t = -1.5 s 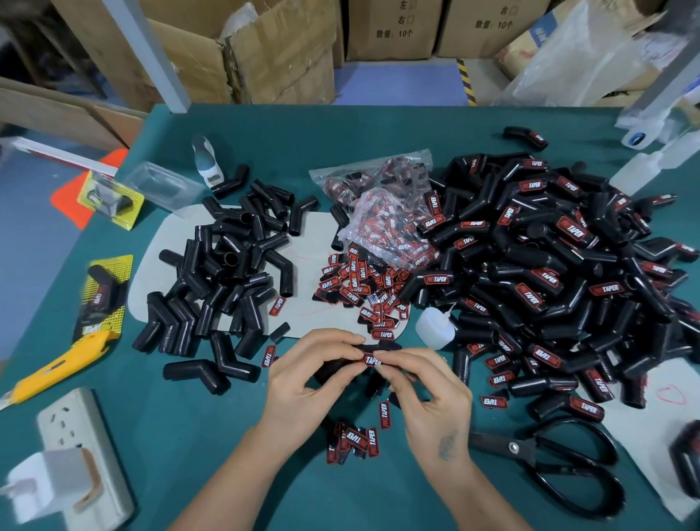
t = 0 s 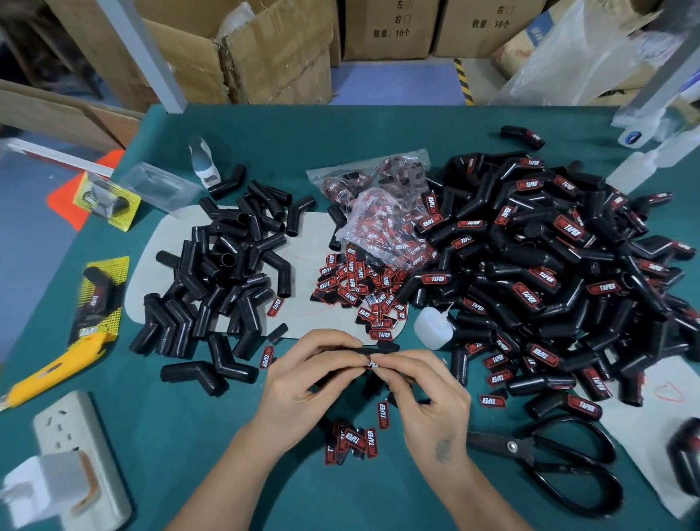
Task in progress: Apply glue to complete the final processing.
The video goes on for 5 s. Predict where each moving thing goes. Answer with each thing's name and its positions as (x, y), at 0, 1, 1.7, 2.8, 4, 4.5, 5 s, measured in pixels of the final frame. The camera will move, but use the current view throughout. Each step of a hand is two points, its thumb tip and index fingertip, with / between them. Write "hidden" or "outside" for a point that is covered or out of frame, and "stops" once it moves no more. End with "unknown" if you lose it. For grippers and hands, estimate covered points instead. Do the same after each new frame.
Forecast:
black angled plastic sleeve with red label: (350, 360) (345, 361) (344, 361) (355, 370) (346, 342) (338, 333) (336, 331)
left hand: (355, 361)/(361, 353) (359, 363)/(348, 347) (357, 358)/(359, 345) (372, 372)/(368, 342) (358, 352)/(350, 322) (346, 338)/(341, 316) (342, 345)/(320, 292)
right hand: (385, 362)/(377, 356) (383, 365)/(380, 357) (393, 360)/(383, 342) (370, 367)/(385, 319) (374, 362)/(365, 336) (377, 367)/(382, 331) (442, 340)/(472, 305)

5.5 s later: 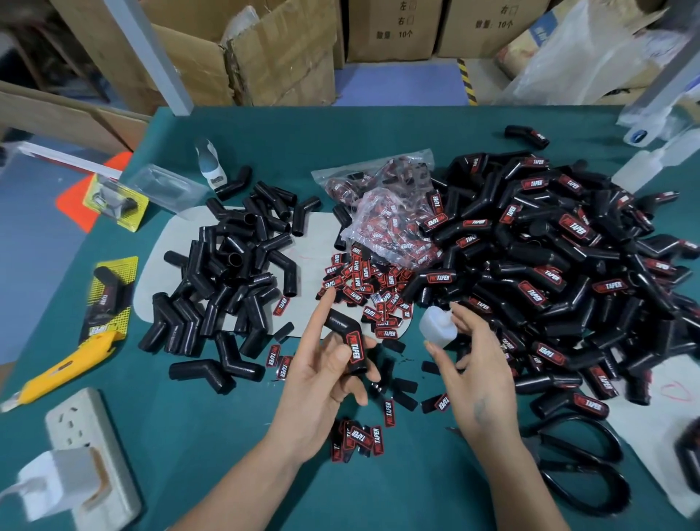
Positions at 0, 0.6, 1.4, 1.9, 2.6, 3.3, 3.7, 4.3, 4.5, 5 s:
black angled plastic sleeve with red label: (349, 334) (352, 341) (336, 328) (338, 331) (336, 329) (337, 332) (344, 334) (375, 358) (384, 360) (405, 369)
white glue squeeze bottle: (439, 325) (448, 341) (453, 367) (451, 369) (455, 364) (425, 337) (434, 341) stops
left hand: (356, 346)/(335, 292) (345, 344)/(358, 313) (332, 334)/(322, 291) (333, 336)/(326, 295) (334, 336)/(328, 294) (335, 339)/(331, 296) (350, 343)/(323, 288) (382, 364)/(364, 330) (394, 366)/(370, 333) (404, 368)/(389, 339)
right hand: (429, 345)/(452, 309) (448, 343)/(451, 313) (430, 376)/(459, 348) (429, 379)/(449, 352) (438, 374)/(459, 346) (414, 348)/(432, 330) (418, 349)/(442, 323) (383, 404)/(400, 376) (397, 396)/(408, 375) (416, 401)/(431, 377)

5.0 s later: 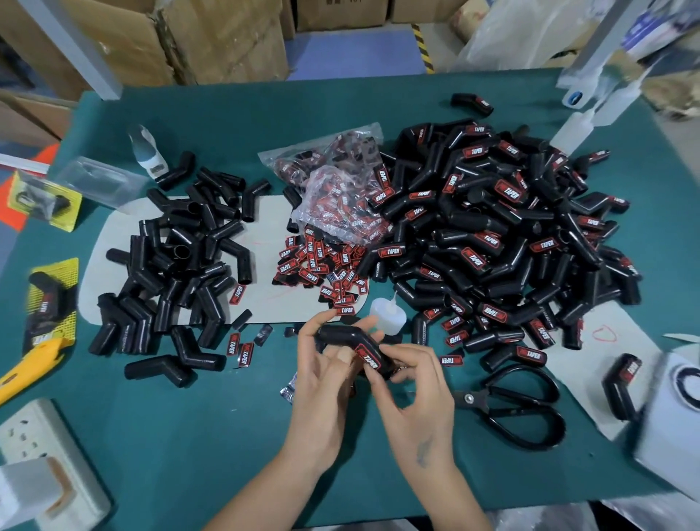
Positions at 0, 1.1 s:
black angled plastic sleeve with red label: (357, 343) (499, 262)
right hand: (370, 371)/(381, 347) (521, 282)/(536, 271)

